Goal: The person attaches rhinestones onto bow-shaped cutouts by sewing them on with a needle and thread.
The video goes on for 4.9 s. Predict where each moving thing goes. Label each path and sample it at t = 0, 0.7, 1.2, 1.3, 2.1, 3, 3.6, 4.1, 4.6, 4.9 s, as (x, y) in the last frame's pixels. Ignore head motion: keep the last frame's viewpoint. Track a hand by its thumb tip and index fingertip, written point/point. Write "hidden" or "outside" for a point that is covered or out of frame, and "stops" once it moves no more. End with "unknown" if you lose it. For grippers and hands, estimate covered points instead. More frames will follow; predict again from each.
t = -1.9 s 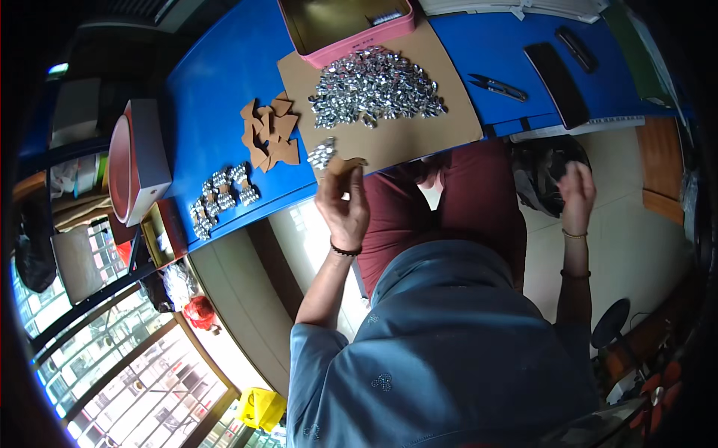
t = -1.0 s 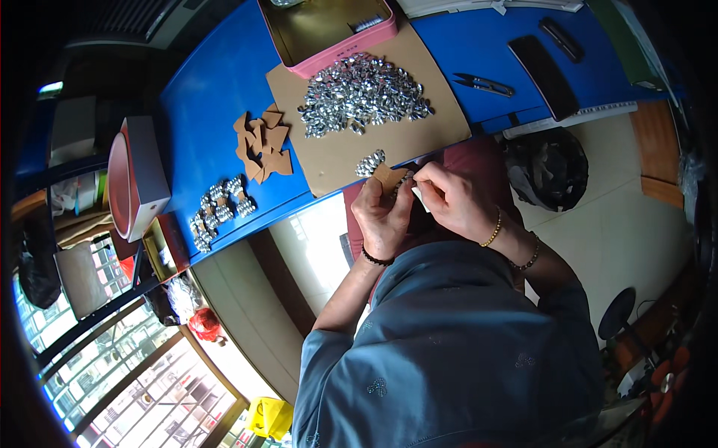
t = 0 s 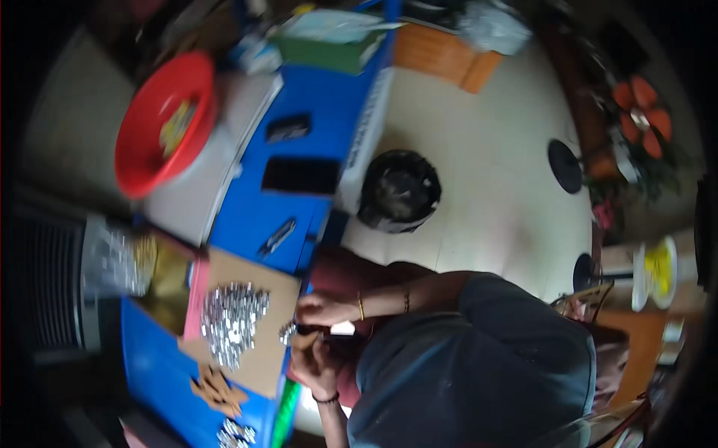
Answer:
brown bow cutout with rhinestones: (301, 338) (301, 316) (278, 335) (302, 323) (308, 338) (303, 334) (301, 341) (347, 356) stops
sewing needle with thread: hidden hidden hidden hidden (321, 331) hidden hidden (329, 333) (331, 342) (336, 342)
left hand: (316, 341)/(316, 338) (312, 322)/(310, 311) (294, 327)/(299, 329) (313, 331)/(315, 333) (322, 346)/(316, 334) (315, 339)/(317, 343) (312, 344)/(314, 341) (332, 351)/(324, 345) (338, 354)/(330, 348) (340, 356)/(332, 348)
right hand: (299, 319)/(298, 320) (356, 218)/(356, 225) (361, 234)/(360, 232) (332, 296)/(331, 287) (324, 329)/(326, 330) (317, 334)/(321, 328) (318, 341)/(321, 335) (338, 327)/(339, 325) (347, 332)/(344, 331) (352, 331)/(348, 334)

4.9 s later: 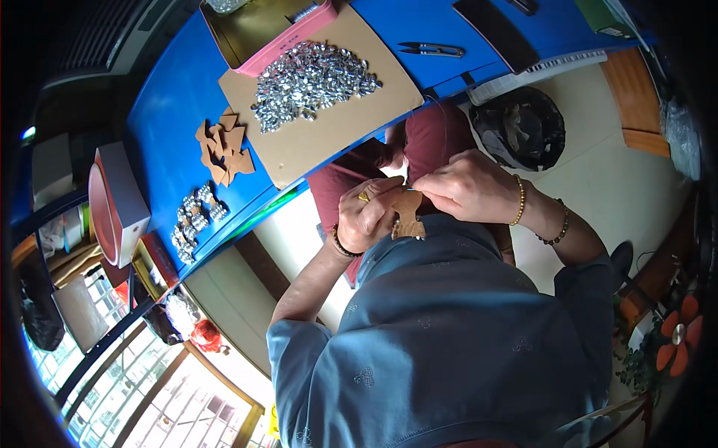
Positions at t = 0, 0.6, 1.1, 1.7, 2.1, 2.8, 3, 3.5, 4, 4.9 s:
brown bow cutout with rhinestones: (407, 213) (402, 196) (412, 176) (412, 173) (415, 172) (397, 145) (382, 141) (235, 135) (393, 130) (383, 141)
sewing needle with thread: (408, 187) (425, 190) hidden hidden hidden hidden hidden hidden hidden (405, 154)
left hand: (392, 203)/(401, 189) (401, 203)/(411, 190) (409, 194)/(413, 191) (410, 194)/(416, 192) (410, 196)/(417, 191) (397, 163)/(401, 162) (395, 165)/(395, 167) (287, 146)/(284, 138) (402, 153)/(402, 139) (398, 158)/(391, 156)
right hand: (433, 190)/(429, 190) (433, 187)/(430, 187) (433, 188)/(435, 185) (433, 189)/(433, 187) (432, 188)/(430, 187) (408, 173)/(413, 165) (395, 165)/(407, 165) (546, 115)/(537, 117) (432, 152)/(432, 149) (416, 156)/(416, 154)

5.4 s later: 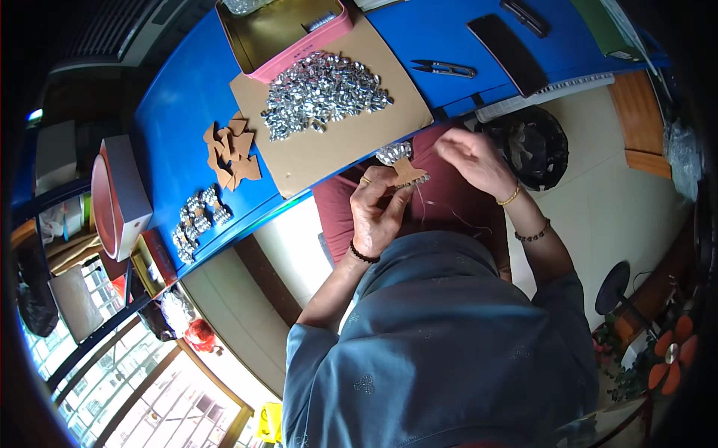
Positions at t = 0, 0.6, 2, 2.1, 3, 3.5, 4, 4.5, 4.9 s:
brown bow cutout with rhinestones: (404, 167) (415, 175) (421, 240) (419, 235) (413, 235) (425, 194) (422, 185) (413, 179) (411, 173)
sewing needle with thread: (418, 192) (423, 197) (419, 216) (417, 216) hidden hidden hidden hidden hidden
left hand: (409, 187)/(404, 180) (413, 197)/(410, 188) (405, 227)/(408, 218) (406, 228)/(409, 218) (410, 213)/(416, 203) (409, 208)/(418, 205) (414, 205)/(423, 196) (411, 204)/(415, 193) (416, 201)/(416, 192)
right hand: (439, 150)/(436, 149) (422, 175)/(412, 177) (434, 218)/(437, 213) (435, 218)/(435, 215) (437, 209)/(436, 206) (435, 207)/(442, 206) (430, 199)/(422, 182) (428, 197)/(415, 169) (423, 190)/(414, 183)

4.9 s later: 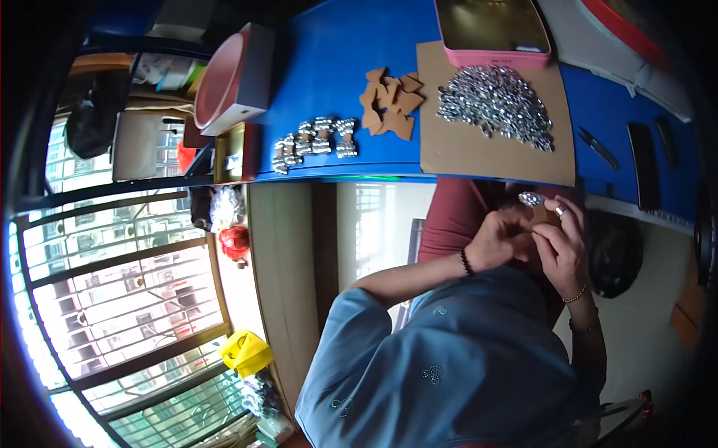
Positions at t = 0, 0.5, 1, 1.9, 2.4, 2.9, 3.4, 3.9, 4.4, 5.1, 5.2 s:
brown bow cutout with rhinestones: (541, 212) (468, 147) (468, 164) (509, 185) (528, 215) (538, 234) (512, 264) (514, 306) (511, 248) (515, 223) (512, 222)
sewing needle with thread: hidden hidden hidden (519, 204) (517, 233) hidden hidden hidden (629, 262) (507, 240) (505, 237)
left hand: (530, 236)/(534, 229) (469, 173)/(468, 168) (466, 185)/(469, 179) (512, 208)/(510, 198) (512, 224)/(518, 216) (508, 244)/(522, 238) (474, 255)/(492, 253) (475, 273)/(499, 278) (488, 232)/(499, 225) stops
right hand: (544, 231)/(543, 221) (609, 231)/(605, 228) (599, 225)/(596, 223) (527, 215)/(527, 209) (525, 223)/(522, 216) (574, 193)/(564, 190) (652, 245)/(648, 244) (630, 226)/(626, 226) (651, 245)/(647, 245) (516, 246)/(517, 243) (517, 244)/(517, 242)

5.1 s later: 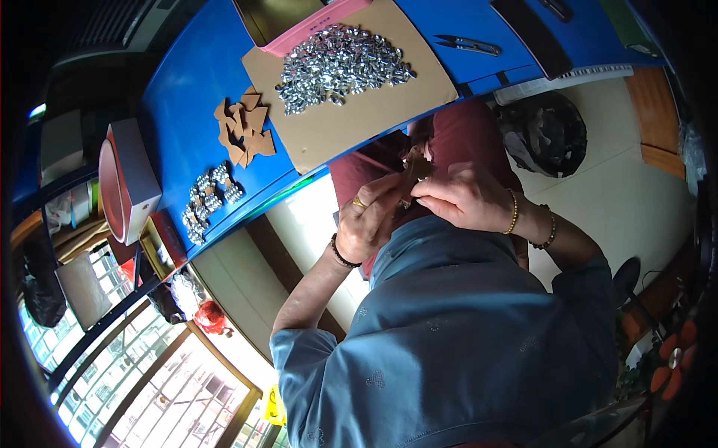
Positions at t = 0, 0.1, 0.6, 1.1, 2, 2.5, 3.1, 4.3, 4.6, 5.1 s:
brown bow cutout with rhinestones: (414, 175) (410, 176) (411, 176) (421, 196) (427, 205) (428, 199) (409, 197) (411, 177) (409, 174) (413, 168)
sewing needle with thread: (412, 198) (409, 197) (408, 197) hidden hidden hidden hidden (406, 163) (402, 161) hidden
left hand: (393, 197)/(399, 191) (394, 197)/(398, 192) (394, 197)/(398, 191) (399, 197)/(405, 183) (407, 187)/(411, 183) (414, 180)/(417, 180) (401, 181)/(398, 175) (401, 168)/(408, 170) (402, 172)/(398, 170) (405, 177)/(408, 167)
right hand: (425, 199)/(424, 195) (426, 196)/(424, 194) (428, 199)/(428, 195) (429, 187)/(429, 187) (436, 181)/(433, 179) (429, 187)/(419, 168) (457, 165)/(454, 162) (424, 173)/(419, 168) (415, 167)/(417, 164) (443, 136)/(444, 126)

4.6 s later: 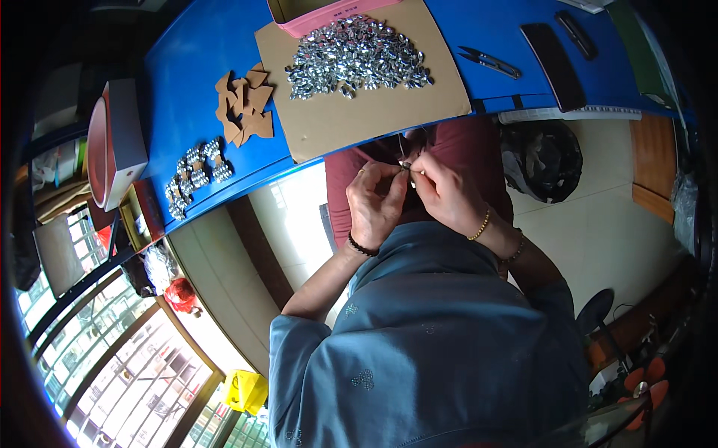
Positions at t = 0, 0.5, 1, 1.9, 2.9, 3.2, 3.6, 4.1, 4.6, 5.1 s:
brown bow cutout with rhinestones: (409, 179) (416, 175) (422, 187) (382, 187) (389, 196) (389, 197) (394, 196) (412, 195) (413, 197) (415, 200)
sewing needle with thread: (405, 166) hidden hidden hidden hidden hidden hidden (433, 190) stops
left hand: (403, 177)/(399, 174) (406, 183)/(412, 173) (415, 195)/(405, 161) (379, 174)/(388, 174) (392, 165)/(396, 179) (386, 161)/(395, 174) (378, 161)/(389, 177) (416, 187)/(418, 167) (417, 190)/(418, 166) (420, 194)/(422, 169)
right hand: (417, 174)/(420, 171) (454, 149)/(458, 139) (435, 169)/(430, 178) (600, 166)/(595, 162) (577, 171)/(572, 171) (582, 180)/(577, 174) (569, 179)/(563, 182) (440, 189)/(442, 189) stops

